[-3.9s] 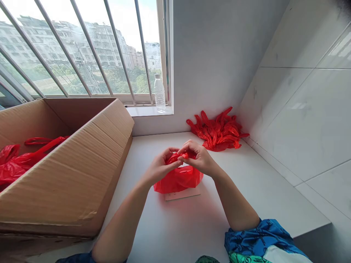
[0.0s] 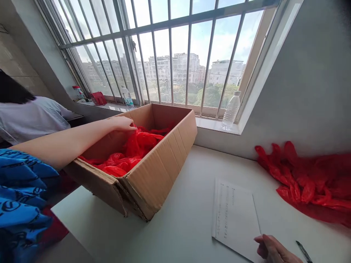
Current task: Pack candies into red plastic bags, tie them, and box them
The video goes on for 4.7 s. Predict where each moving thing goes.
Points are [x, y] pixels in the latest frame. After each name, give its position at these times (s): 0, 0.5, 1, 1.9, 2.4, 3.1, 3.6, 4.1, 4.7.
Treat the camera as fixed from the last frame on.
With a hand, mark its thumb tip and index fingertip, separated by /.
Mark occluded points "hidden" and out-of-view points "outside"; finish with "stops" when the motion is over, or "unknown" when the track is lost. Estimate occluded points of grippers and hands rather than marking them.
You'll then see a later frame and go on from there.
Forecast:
red plastic bag: hidden hidden hidden [266, 163] [243, 199] [243, 200] [250, 203] [264, 213] [262, 217]

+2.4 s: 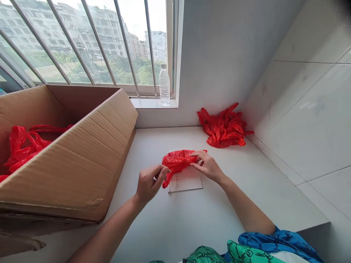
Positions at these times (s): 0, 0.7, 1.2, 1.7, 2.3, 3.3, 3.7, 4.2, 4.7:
red plastic bag: [179, 161] [180, 162] [183, 161] [188, 163] [190, 166] [184, 171] stops
left hand: [168, 170]/[170, 176] [161, 150]/[163, 148] [170, 151]/[170, 154] [175, 162]/[181, 164] [188, 174]/[177, 183] [176, 176]/[176, 171] [178, 181]/[179, 162] [170, 178]/[169, 168] [177, 170]/[175, 162]
right hand: [192, 164]/[190, 157] [204, 159]/[200, 157] [202, 155]/[202, 157] [209, 153]/[211, 155] [206, 167]/[202, 168] [191, 172]/[189, 169] [200, 176]/[197, 166] [198, 169]/[195, 165] [197, 151]/[194, 152]

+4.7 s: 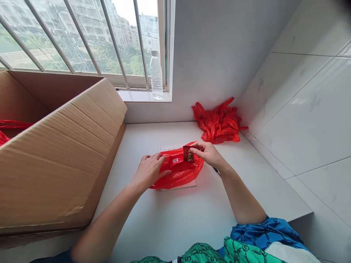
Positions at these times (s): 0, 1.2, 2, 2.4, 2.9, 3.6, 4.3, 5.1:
red plastic bag: [177, 169] [179, 168] [181, 167] [180, 170] [180, 166] [181, 155] [182, 173] [176, 171]
red candy packet with round white logo: hidden hidden [185, 152] [177, 156] [176, 169] hidden hidden hidden
left hand: [169, 170]/[167, 162] [167, 173]/[167, 168] [176, 162]/[175, 160] [174, 157]/[170, 165] [158, 168]/[150, 154] [141, 134]/[134, 114] [190, 142]/[189, 128] [179, 151]/[183, 143]
right hand: [191, 150]/[187, 151] [198, 168]/[196, 163] [191, 148]/[192, 149] [185, 157]/[182, 152] [205, 141]/[205, 139] [230, 119]/[225, 120] [180, 146]/[175, 131] [180, 152]/[180, 151]

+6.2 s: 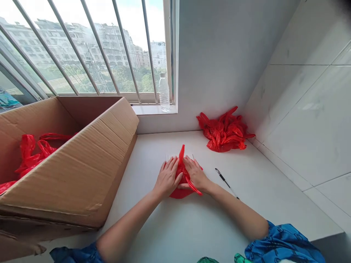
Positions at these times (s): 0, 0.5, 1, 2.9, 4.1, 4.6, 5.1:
red plastic bag: [182, 180] [181, 178] [182, 178] [9, 143] hidden hidden hidden
red plastic bag: hidden hidden hidden hidden [219, 139] [218, 140] [207, 144]
left hand: [182, 171]/[182, 157] [181, 173]/[180, 161] [182, 173]/[181, 163] [4, 121]/outside unknown
right hand: [179, 181]/[181, 155] [178, 183]/[181, 160] [178, 184]/[179, 163] unknown

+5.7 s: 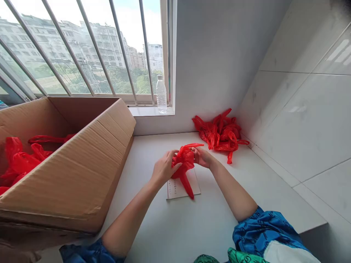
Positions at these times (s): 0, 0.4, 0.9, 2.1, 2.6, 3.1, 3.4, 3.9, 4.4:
red plastic bag: [184, 161] [182, 162] [179, 168] [179, 156] [181, 165] [177, 168] [183, 173] [186, 177] [183, 175]
left hand: [179, 163]/[178, 154] [179, 165]/[180, 159] [176, 163]/[175, 165] [157, 150]/[159, 145] [166, 159]/[169, 165] [158, 157]/[159, 163] [169, 161]/[172, 171] [177, 169]/[179, 163] [169, 182]/[163, 183]
right hand: [192, 144]/[187, 152] [186, 157]/[185, 153] [182, 162]/[183, 164] [203, 151]/[204, 154] [185, 166]/[183, 167] [187, 175]/[185, 174] [192, 162]/[188, 164] [196, 167]/[189, 166] [198, 185]/[191, 161]

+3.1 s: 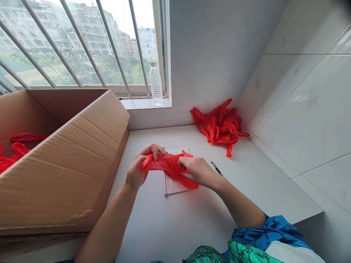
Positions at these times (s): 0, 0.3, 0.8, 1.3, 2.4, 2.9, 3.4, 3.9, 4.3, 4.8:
red plastic bag: [172, 166] [179, 171] [182, 174] [180, 171] [181, 173] [184, 178] stops
red and gold patterned candy packet: hidden hidden hidden [180, 165] [178, 165] [180, 156] [178, 154] [173, 163] [178, 154] [180, 164]
left hand: [151, 154]/[152, 161] [163, 158]/[167, 168] [174, 164]/[175, 159] [166, 177]/[159, 179] [172, 171]/[173, 168] [176, 156]/[177, 163] [174, 157]/[170, 158] [168, 156]/[171, 159] [173, 157]/[172, 161] [173, 159]/[166, 171]
right hand: [184, 171]/[182, 170] [189, 157]/[185, 159] [193, 162]/[186, 161] [196, 180]/[188, 155] [184, 166]/[183, 163] [186, 149]/[187, 156] [186, 149]/[185, 152] [180, 166]/[177, 155] [181, 157]/[181, 153] [183, 155]/[182, 160]

